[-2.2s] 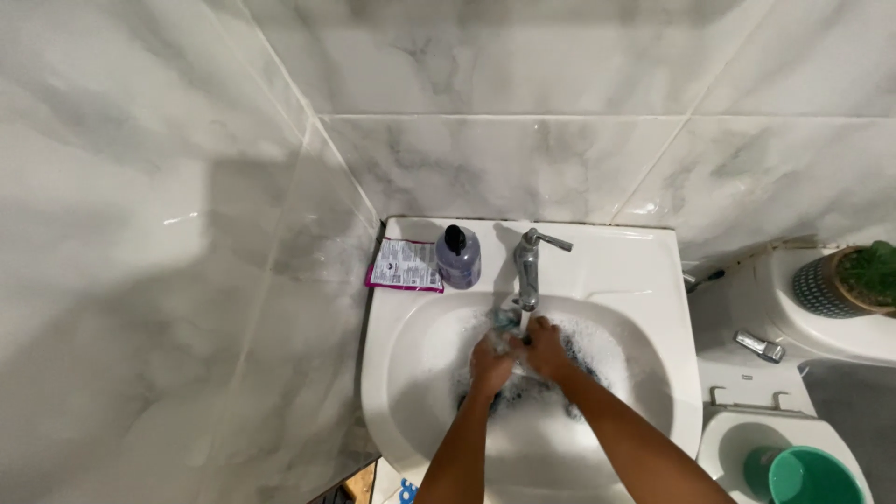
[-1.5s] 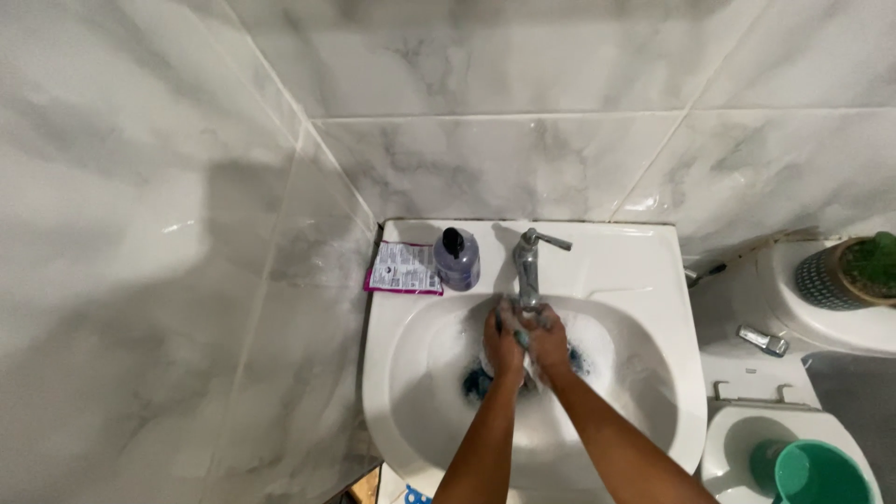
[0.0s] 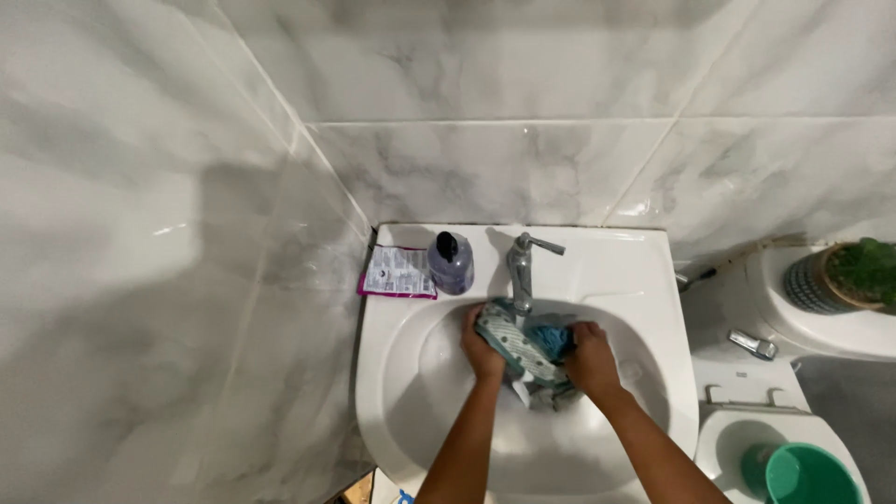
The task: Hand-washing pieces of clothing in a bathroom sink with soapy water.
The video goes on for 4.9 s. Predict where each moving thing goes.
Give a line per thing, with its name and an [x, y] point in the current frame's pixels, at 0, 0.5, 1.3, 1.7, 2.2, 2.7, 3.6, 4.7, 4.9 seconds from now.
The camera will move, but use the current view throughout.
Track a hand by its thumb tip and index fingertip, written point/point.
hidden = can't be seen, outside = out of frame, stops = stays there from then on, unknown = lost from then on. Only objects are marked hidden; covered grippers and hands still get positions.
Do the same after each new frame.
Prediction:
teal and white dotted garment: [526, 344] [551, 345] [545, 348] [547, 345] [539, 344] [544, 353] [516, 369] [512, 371] [520, 375]
chrome faucet lever: [545, 245] [545, 245] [545, 245] [537, 238] [522, 246] stops
left hand: [482, 315]/[485, 306] [498, 314]/[499, 308] [510, 319]/[502, 309] [522, 319]/[500, 306] [509, 321]/[505, 312] [521, 334]/[520, 318] [510, 361]/[509, 330] [445, 327]/[488, 308] [486, 331]/[488, 315]
right hand: [570, 348]/[566, 325] [514, 321]/[518, 315] [551, 252]/[555, 229] [539, 260]/[541, 233] [516, 271]/[527, 252] [549, 287]/[549, 271] [570, 321]/[553, 347] [551, 344]/[543, 340] [544, 349]/[561, 339]

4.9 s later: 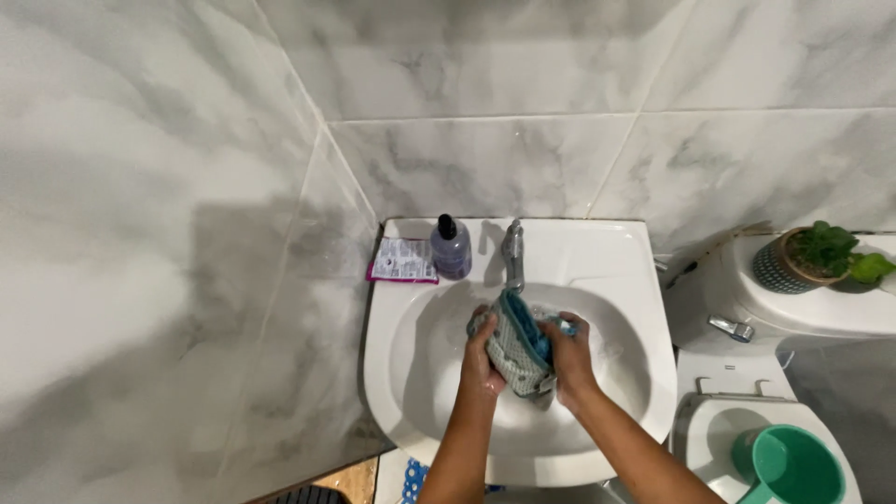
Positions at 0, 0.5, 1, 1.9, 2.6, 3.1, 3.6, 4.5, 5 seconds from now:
teal and white dotted garment: [519, 346] [520, 337] [512, 346] [522, 369] [548, 387] [539, 387] [619, 228] [590, 238] [590, 238]
light grey cloth: hidden hidden hidden hidden hidden hidden [538, 368] [510, 363] [491, 362]
dark navy cloth: hidden hidden hidden [574, 346] [574, 346] [574, 346] [574, 346] [536, 350] [536, 334]
left hand: [488, 307]/[489, 297] [484, 312]/[476, 289] [490, 327]/[480, 301] [537, 311]/[541, 332] [574, 358]/[554, 367] [564, 330]/[549, 347] [547, 323]/[541, 318] [514, 385]/[496, 369] [507, 386]/[490, 385]
right hand: [539, 318]/[555, 313] [527, 317]/[525, 317] [536, 320]/[523, 324] [513, 367]/[521, 366] [505, 396]/[506, 415] [533, 399]/[531, 386] [677, 205]/[664, 209] [534, 385]/[532, 347] [532, 382]/[521, 346]

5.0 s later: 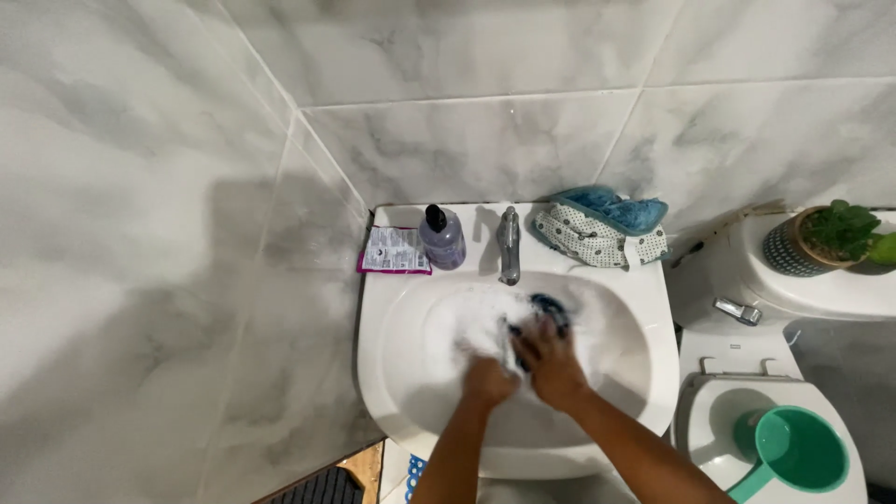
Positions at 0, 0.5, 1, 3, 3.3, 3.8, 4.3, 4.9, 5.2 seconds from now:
light grey cloth: [493, 350] [503, 343] [528, 346] [512, 360] [503, 388] [532, 372] [544, 330] [545, 336] [541, 338]
dark navy cloth: [540, 325] [556, 326] [571, 336] stops
left hand: [509, 377]/[492, 375] [504, 364]/[487, 351] [520, 328]/[527, 332] [529, 340]/[533, 314] [530, 335]/[530, 352] [542, 340]/[551, 351] [504, 273]/[513, 268] [520, 271]/[501, 264] [527, 288]/[515, 292]
right hand: [535, 374]/[524, 337] [543, 383]/[527, 350] [550, 315]/[553, 314] [489, 349]/[505, 355] [475, 397]/[493, 399] [516, 414]/[513, 416] [587, 341]/[577, 335] [581, 313]/[554, 316] [566, 315]/[545, 313]

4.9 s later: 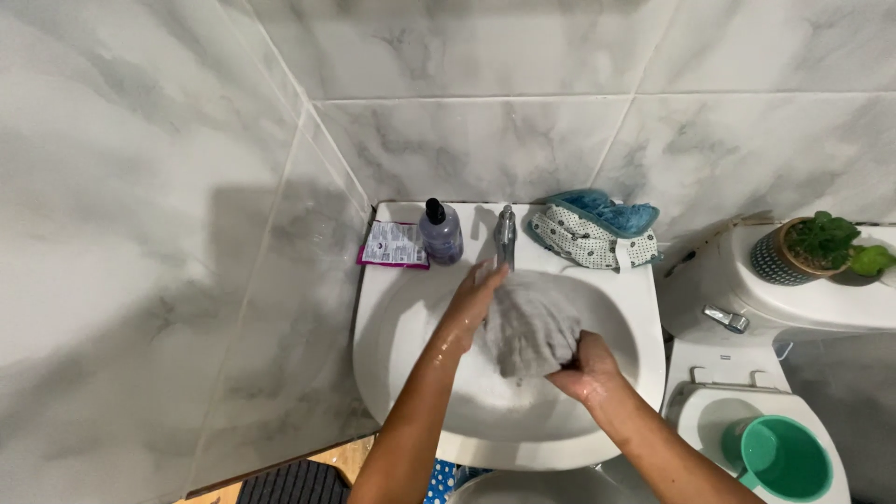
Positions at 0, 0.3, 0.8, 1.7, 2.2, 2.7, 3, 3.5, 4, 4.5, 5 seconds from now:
light grey cloth: [532, 330] [529, 334] [538, 343] [515, 344] [503, 311] [494, 325] [509, 326] [528, 324] [604, 179] [589, 200] [589, 200]
dark navy cloth: [556, 329] [556, 329] [556, 329] [556, 329] [556, 329] [556, 329] [556, 329] [556, 329] [551, 325] [523, 327] [514, 309]
left hand: [509, 266]/[493, 263] [516, 284]/[507, 292] [563, 338]/[563, 322] [547, 333]/[528, 337] [454, 272]/[470, 267] [507, 295]/[529, 270] [539, 308]/[540, 324] [543, 302]/[548, 315] [550, 355]/[545, 322] [510, 366]/[502, 330] [499, 314]/[502, 300]
right hand: [566, 310]/[542, 313] [553, 312]/[533, 310] [548, 317]/[533, 324] [517, 306]/[507, 323] [497, 302]/[501, 310] [467, 393]/[483, 379] [469, 392]/[494, 398] [504, 384]/[524, 389] [589, 211]/[603, 149] [504, 240]/[515, 214] [501, 234]/[501, 197]

